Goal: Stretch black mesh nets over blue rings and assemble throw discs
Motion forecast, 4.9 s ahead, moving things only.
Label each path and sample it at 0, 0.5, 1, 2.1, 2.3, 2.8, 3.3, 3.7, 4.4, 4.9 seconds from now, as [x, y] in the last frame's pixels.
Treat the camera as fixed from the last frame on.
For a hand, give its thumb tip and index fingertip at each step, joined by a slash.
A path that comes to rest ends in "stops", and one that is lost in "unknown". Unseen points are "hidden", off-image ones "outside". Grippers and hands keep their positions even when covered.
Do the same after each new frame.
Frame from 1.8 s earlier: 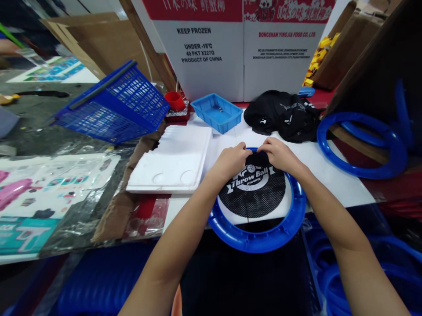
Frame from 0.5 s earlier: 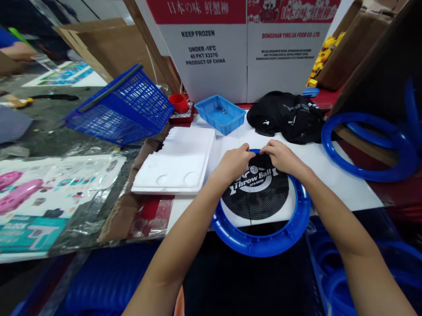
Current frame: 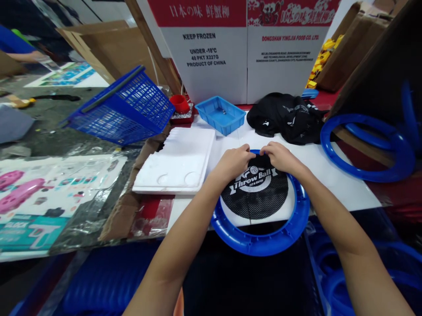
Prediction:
left hand: [248, 158]/[255, 157] [249, 158]/[254, 157] [248, 158]/[254, 156] [249, 158]/[254, 156] [249, 157]/[254, 156] [250, 157]/[254, 156] [248, 158]/[253, 158] [248, 158]/[255, 157] [251, 170]/[256, 162] [259, 208]/[264, 207]
right hand: [269, 153]/[259, 156] [269, 153]/[259, 155] [270, 154]/[259, 154] [271, 153]/[260, 154] [270, 152]/[260, 154] [270, 152]/[260, 154] [269, 153]/[259, 155] [269, 153]/[258, 156] [269, 152]/[258, 155] [268, 185]/[260, 172]

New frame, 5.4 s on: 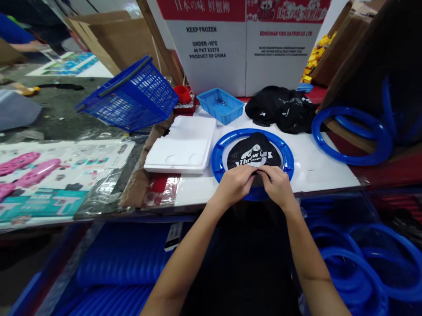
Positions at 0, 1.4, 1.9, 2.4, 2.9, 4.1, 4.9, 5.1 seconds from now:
blue plastic ring: [253, 164] [253, 167] [252, 166] [251, 166] [250, 169] [250, 169] [261, 184] [261, 196]
black Throw Ball mesh net: [254, 156] [253, 163] [252, 163] [251, 164] [250, 165] [249, 166] [258, 181] [258, 192]
left hand: [254, 176]/[258, 171] [248, 197]/[252, 196] [245, 200]/[251, 200] [246, 199]/[251, 198] [245, 196]/[251, 193] [234, 187]/[237, 184] [250, 168]/[248, 161] [252, 173]/[256, 165]
right hand: [263, 173]/[255, 170] [266, 196]/[264, 197] [265, 202]/[262, 202] [263, 197]/[260, 197] [260, 201]/[259, 203] [263, 199]/[253, 198] [243, 217]/[241, 212] [253, 191]/[254, 193]

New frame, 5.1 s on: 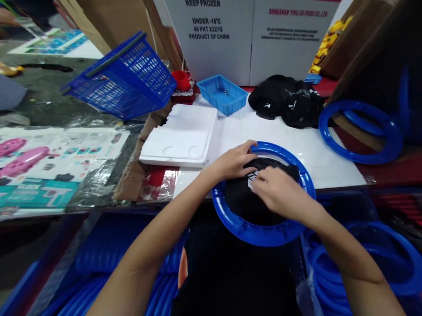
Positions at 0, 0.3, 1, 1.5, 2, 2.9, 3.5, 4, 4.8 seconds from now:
blue plastic ring: [264, 193] [261, 192] [262, 192] [261, 193] [260, 192] [261, 193] [261, 192] [268, 170] [256, 196]
black Throw Ball mesh net: [261, 189] [258, 186] [259, 183] [258, 183] [258, 183] [259, 183] [258, 182] [267, 165] [257, 190]
left hand: [255, 169]/[259, 160] [258, 157]/[257, 153] [252, 148]/[253, 148] [251, 145]/[259, 147] [251, 146]/[259, 147] [251, 147]/[258, 148] [254, 147]/[255, 147] [235, 159]/[234, 149] [263, 154]/[262, 153]
right hand: [257, 188]/[257, 189] [262, 154]/[261, 155] [260, 145]/[258, 142] [261, 142]/[259, 141] [261, 142]/[259, 142] [261, 143]/[259, 142] [268, 145]/[268, 146] [293, 166]/[295, 165] [268, 154]/[267, 152]

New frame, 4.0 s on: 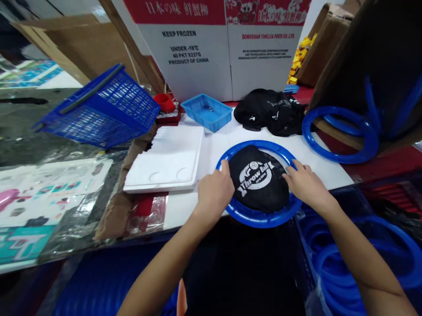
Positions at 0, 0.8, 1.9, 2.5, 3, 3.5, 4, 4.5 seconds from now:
blue plastic ring: [260, 183] [251, 212] [251, 210] stops
black Throw Ball mesh net: [258, 178] [250, 206] [251, 202] stops
left hand: [225, 177]/[223, 166] [253, 168]/[251, 167] [248, 164]/[254, 164] stops
right hand: [284, 176]/[285, 174] [257, 167]/[256, 166] [256, 158]/[251, 159] stops

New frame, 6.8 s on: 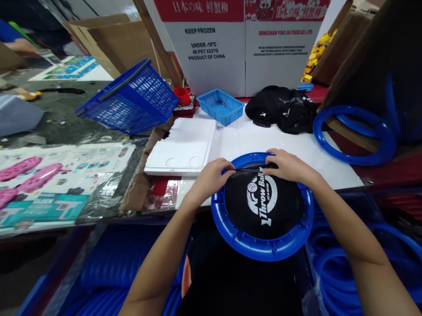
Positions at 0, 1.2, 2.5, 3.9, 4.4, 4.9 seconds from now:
left hand: [235, 171]/[236, 173] [234, 165]/[236, 167] [233, 165]/[236, 166] [237, 161]/[238, 158] [237, 161]/[237, 161] [242, 159]/[245, 159]
right hand: [264, 171]/[266, 167] [268, 158]/[269, 161] [268, 156]/[267, 159] [261, 154]/[260, 157] [260, 154]/[259, 157] [256, 152]/[254, 155]

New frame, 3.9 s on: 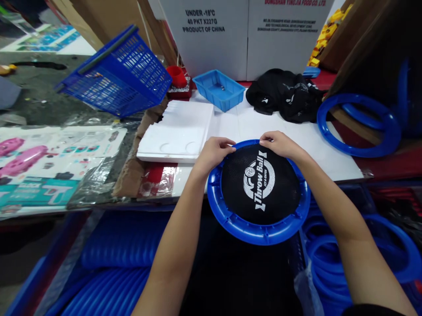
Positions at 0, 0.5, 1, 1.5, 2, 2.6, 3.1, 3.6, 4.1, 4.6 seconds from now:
blue plastic ring: [258, 192] [258, 192] [259, 191] [260, 191] [259, 191] [259, 192] [258, 194] [258, 193] [259, 191] [263, 168]
black Throw Ball mesh net: [260, 184] [260, 183] [260, 183] [261, 183] [260, 184] [260, 184] [259, 184] [259, 184] [259, 183] [260, 162]
left hand: [236, 149]/[237, 146] [236, 149]/[236, 149] [241, 147]/[244, 147] [242, 145]/[245, 144] [240, 146]/[245, 147] [245, 147]/[246, 148] [243, 150]/[243, 150] [242, 153]/[240, 153] [241, 152]/[247, 148] [231, 151]/[228, 156]
right hand: [261, 142]/[260, 145] [261, 143]/[259, 146] [257, 140]/[254, 143] [251, 143]/[250, 145] [251, 144]/[250, 146] [251, 143]/[249, 146] [249, 144]/[248, 146] [250, 145]/[249, 147] [273, 146]/[269, 146] [296, 169]/[294, 160]

